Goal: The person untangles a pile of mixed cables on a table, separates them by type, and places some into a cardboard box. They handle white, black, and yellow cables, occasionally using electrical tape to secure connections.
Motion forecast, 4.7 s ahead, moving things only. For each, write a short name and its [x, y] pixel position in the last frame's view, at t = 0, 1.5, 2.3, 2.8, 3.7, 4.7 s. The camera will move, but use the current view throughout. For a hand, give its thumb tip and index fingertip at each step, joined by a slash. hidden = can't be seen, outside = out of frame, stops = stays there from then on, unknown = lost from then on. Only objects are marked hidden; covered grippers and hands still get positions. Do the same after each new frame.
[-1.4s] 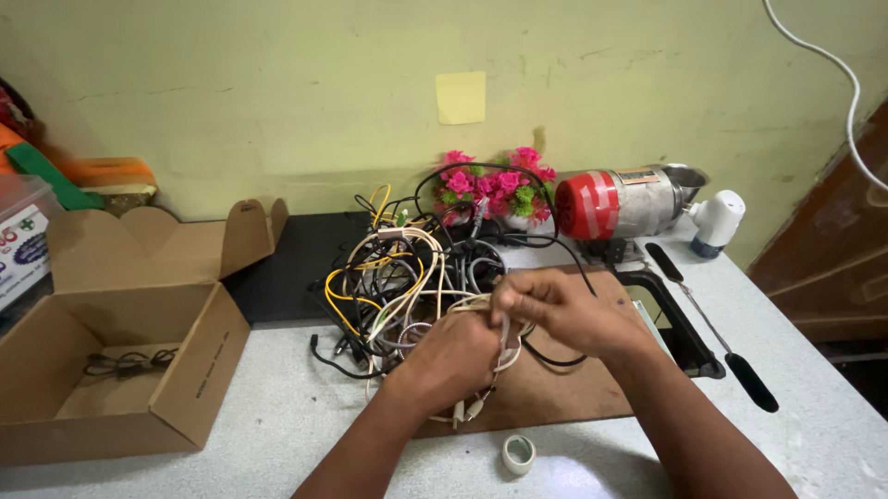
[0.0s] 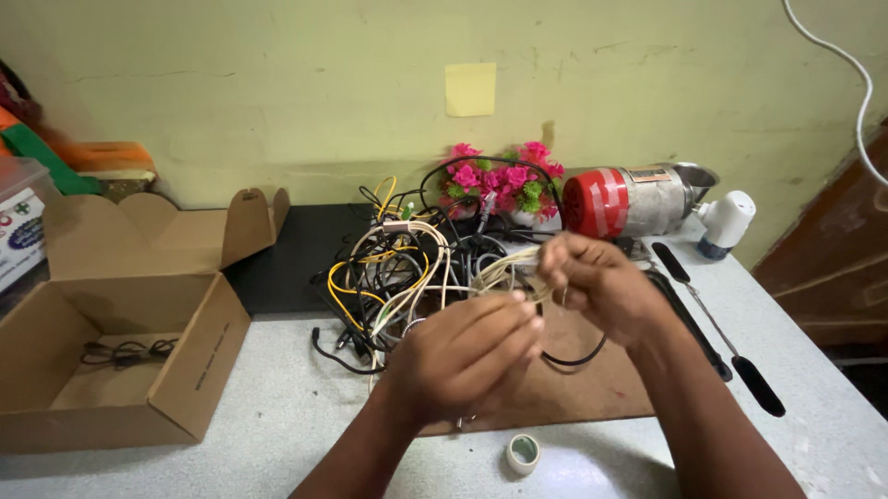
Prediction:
cream-white wired earphones: [505, 270] [498, 305] [434, 259] [423, 251] [479, 287] [469, 270]
strip of clear tape: [544, 294] hidden [525, 283] [487, 350] hidden [486, 327]
left hand: [527, 346]/[529, 329] [504, 310]/[515, 298] [413, 248]/[445, 229] [403, 245]/[422, 208] [475, 297]/[489, 302] [455, 271]/[484, 269]
right hand: [554, 253]/[550, 266] [515, 330]/[507, 328] [527, 252]/[506, 262] [473, 325]/[466, 342] [492, 324]/[481, 310] [478, 300]/[468, 302]

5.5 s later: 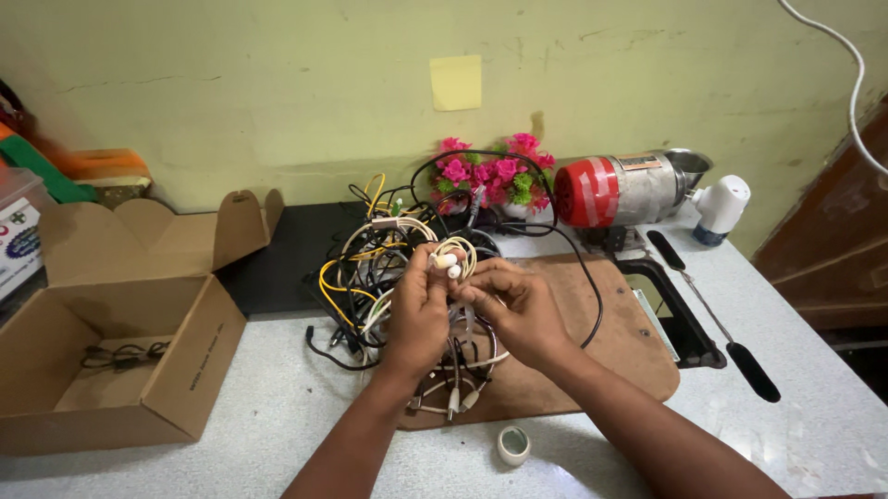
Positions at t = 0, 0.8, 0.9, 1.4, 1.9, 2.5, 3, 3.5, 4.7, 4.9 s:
cream-white wired earphones: [452, 259] [460, 262] [461, 262] [468, 262] [482, 259] [478, 258] [481, 261] [477, 263] [493, 306] [492, 303]
strip of clear tape: [469, 316] [471, 313] [472, 314] [475, 312] [478, 304] [485, 302] [480, 302] [484, 301] [499, 264] [498, 271]
left hand: [445, 260]/[460, 261] [447, 266]/[465, 263] [451, 263]/[466, 262] [460, 269]/[445, 262] [463, 269]/[466, 260] [458, 270]/[458, 246] [467, 274]/[465, 241] [462, 284]/[464, 250] [472, 309]/[489, 250] [462, 304]/[484, 263]
right hand: [465, 294]/[456, 289] [470, 291]/[463, 285] [470, 289]/[464, 283] [476, 286]/[469, 286] [483, 273]/[478, 278] [489, 270]/[480, 274] [490, 268]/[480, 270] [484, 273]/[475, 277] [507, 253]/[512, 250] [502, 257]/[507, 253]

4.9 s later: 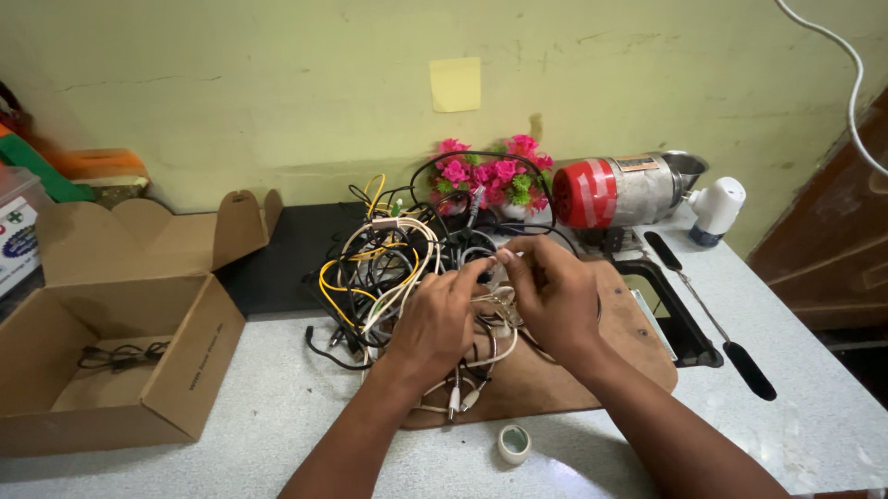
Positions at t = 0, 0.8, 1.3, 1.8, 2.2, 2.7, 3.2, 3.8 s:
cream-white wired earphones: [494, 301] [468, 269] [461, 273] [450, 280] [451, 266] [460, 299] [485, 328] [484, 313]
strip of clear tape: [499, 269] [447, 281] [442, 288] hidden hidden hidden [491, 294] hidden
left hand: [464, 303]/[486, 261] [444, 270]/[450, 262] [438, 276]/[445, 264] [420, 284]/[434, 274] [430, 259]/[432, 252] [436, 278]/[435, 278] [458, 308]/[475, 306] [480, 306]/[471, 286]
right hand: [504, 255]/[509, 251] [472, 306]/[462, 300] [476, 313]/[465, 308] [476, 321]/[463, 314] [467, 317]/[456, 304] [475, 306]/[449, 316] [490, 275]/[492, 289] [487, 284]/[506, 279]

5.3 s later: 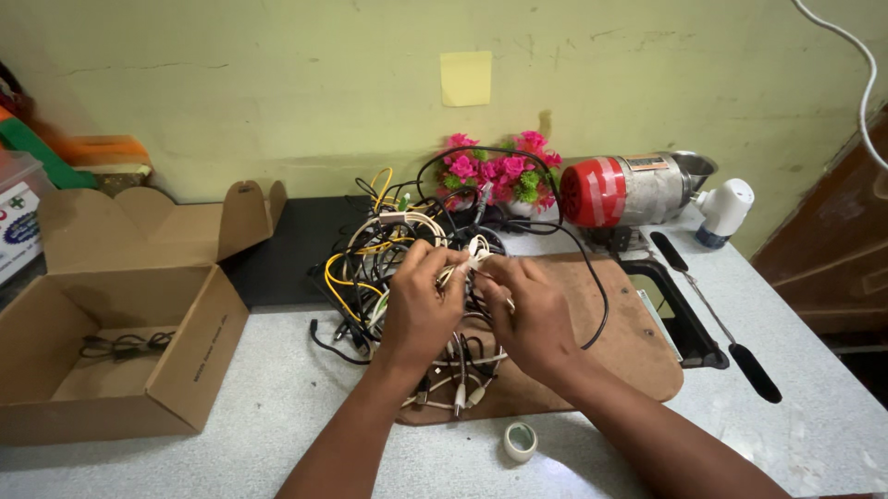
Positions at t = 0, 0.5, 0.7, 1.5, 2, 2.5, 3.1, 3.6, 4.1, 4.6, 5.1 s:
cream-white wired earphones: [475, 258] [479, 247] [472, 249] [494, 280] [511, 321] [513, 325] [482, 327] [460, 303] [486, 254] [465, 249] [441, 245]
left hand: [462, 268]/[463, 257] [457, 267]/[460, 264] [455, 269]/[466, 265] [459, 283]/[467, 278] [477, 310]/[493, 299] [485, 316]/[503, 306] [482, 330]/[472, 292] [477, 311]/[478, 294] [467, 276]/[474, 273] [454, 267]/[461, 261] [428, 250]/[436, 251]
right hand: [487, 284]/[486, 267] [493, 299]/[480, 278] [483, 304]/[475, 281] [521, 250]/[528, 248] [499, 314]/[480, 321] [507, 302]/[485, 306] [493, 314]/[494, 308] [490, 304]/[483, 296] [485, 295]/[489, 277] [503, 283]/[517, 284] [454, 337]/[457, 325]

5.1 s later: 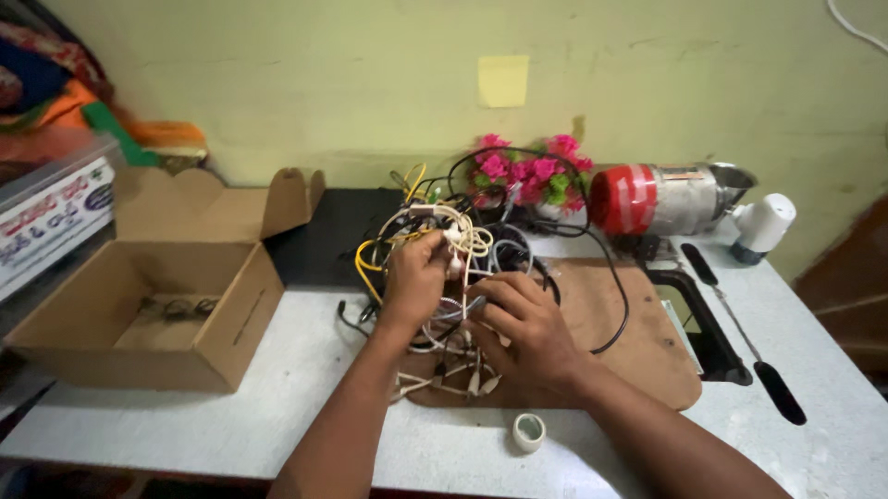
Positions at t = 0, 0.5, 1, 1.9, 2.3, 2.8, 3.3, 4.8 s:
cream-white wired earphones: [465, 241] [243, 254] [184, 314] [202, 314] [211, 313] stops
thin black USB cable: hidden hidden [434, 375] [434, 375] [454, 334] [478, 286] [493, 254] [497, 269]
white-grey braided USB cable: [475, 353] [475, 353] [475, 353] [475, 353] [475, 353] [469, 337] [463, 319] [472, 327]
left hand: [452, 246]/[459, 247] [214, 269]/[211, 239] [163, 295]/[156, 284] [446, 263]/[439, 243] [439, 256]/[446, 241] [470, 279]/[485, 274] [465, 260]/[481, 256] [480, 278]/[489, 272]
right hand: [470, 327]/[473, 315] [471, 334]/[469, 323] [445, 390]/[432, 367] [491, 320]/[488, 315] [473, 392]/[432, 369] [456, 366]/[460, 354] [543, 250]/[537, 247] [524, 267]/[520, 262]

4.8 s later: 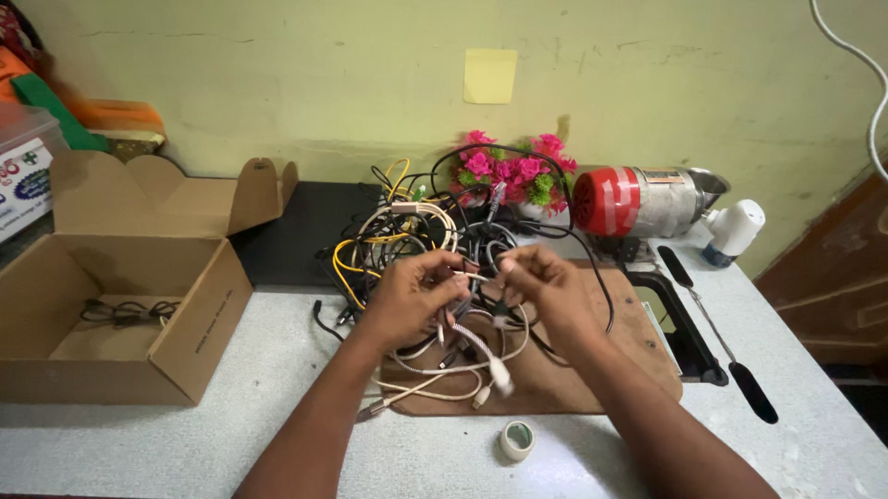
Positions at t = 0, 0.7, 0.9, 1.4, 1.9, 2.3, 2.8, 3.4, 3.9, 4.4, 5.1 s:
thin black USB cable: [483, 269] [472, 283] [481, 270] [480, 285] [496, 284] [500, 284] [492, 275] [492, 274] [498, 279] [491, 298] [461, 281]
left hand: [464, 278]/[472, 271] [443, 250]/[457, 249] [458, 265]/[466, 260] [457, 259]/[466, 269] [481, 288]/[489, 281] [485, 293]/[491, 292] [474, 281]/[486, 296] [481, 287]/[486, 292] [487, 297]/[497, 311] [479, 269]/[508, 314] [415, 232]/[433, 257]
right hand: [507, 267]/[503, 261] [474, 306]/[465, 304] [492, 281]/[478, 274] [489, 290]/[482, 289] [503, 275]/[495, 275] [505, 268]/[502, 270] [498, 272]/[493, 263] [501, 265]/[504, 261] [512, 261]/[510, 256] [521, 288]/[503, 280] [502, 295]/[493, 288]

